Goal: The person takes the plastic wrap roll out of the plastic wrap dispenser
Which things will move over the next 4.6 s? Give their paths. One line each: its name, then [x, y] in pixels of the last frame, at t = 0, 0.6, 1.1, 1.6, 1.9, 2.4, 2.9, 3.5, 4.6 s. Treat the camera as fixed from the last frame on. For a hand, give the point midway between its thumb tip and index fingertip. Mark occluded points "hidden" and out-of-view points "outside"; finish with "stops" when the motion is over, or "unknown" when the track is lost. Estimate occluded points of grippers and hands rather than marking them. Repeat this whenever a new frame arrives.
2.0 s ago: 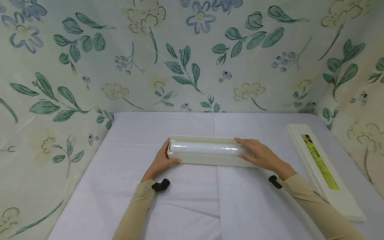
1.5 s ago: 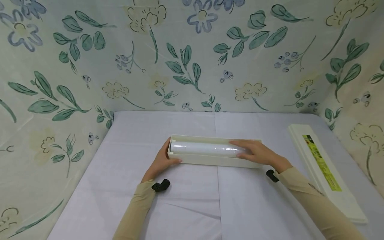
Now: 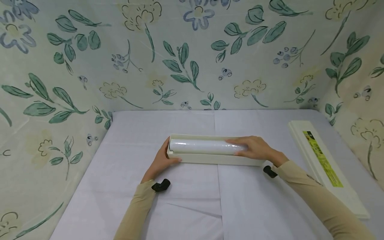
plastic wrap roll: [215, 147] [216, 145] [216, 144] [216, 142] [217, 142] [218, 140] [221, 138] [225, 136] [231, 134]
right hand: [234, 148] [236, 147] [236, 147] [238, 146] [238, 145] [240, 142] [244, 142] [248, 141] [254, 140]

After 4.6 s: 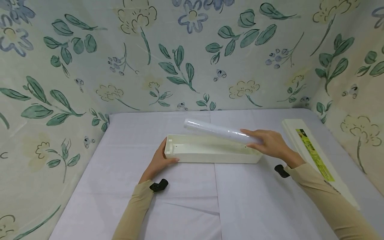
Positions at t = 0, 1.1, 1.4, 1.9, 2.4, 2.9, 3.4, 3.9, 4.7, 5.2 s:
plastic wrap roll: [226, 133] [233, 129] [236, 128] [239, 127] [242, 127] [248, 126] [255, 128] [259, 129] [266, 133] [268, 135]
right hand: [248, 139] [256, 137] [258, 136] [261, 137] [265, 137] [270, 140] [275, 141] [279, 142] [285, 147] [287, 150]

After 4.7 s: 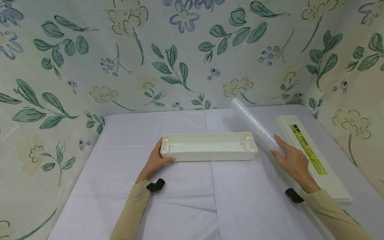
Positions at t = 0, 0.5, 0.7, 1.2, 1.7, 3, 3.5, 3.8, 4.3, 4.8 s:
plastic wrap roll: [259, 130] [262, 132] [264, 133] [268, 134] [271, 135] [283, 138] stops
right hand: [278, 143] [280, 146] [282, 147] [285, 149] [289, 151] [296, 151] [297, 152] [297, 152] [297, 152] [295, 154]

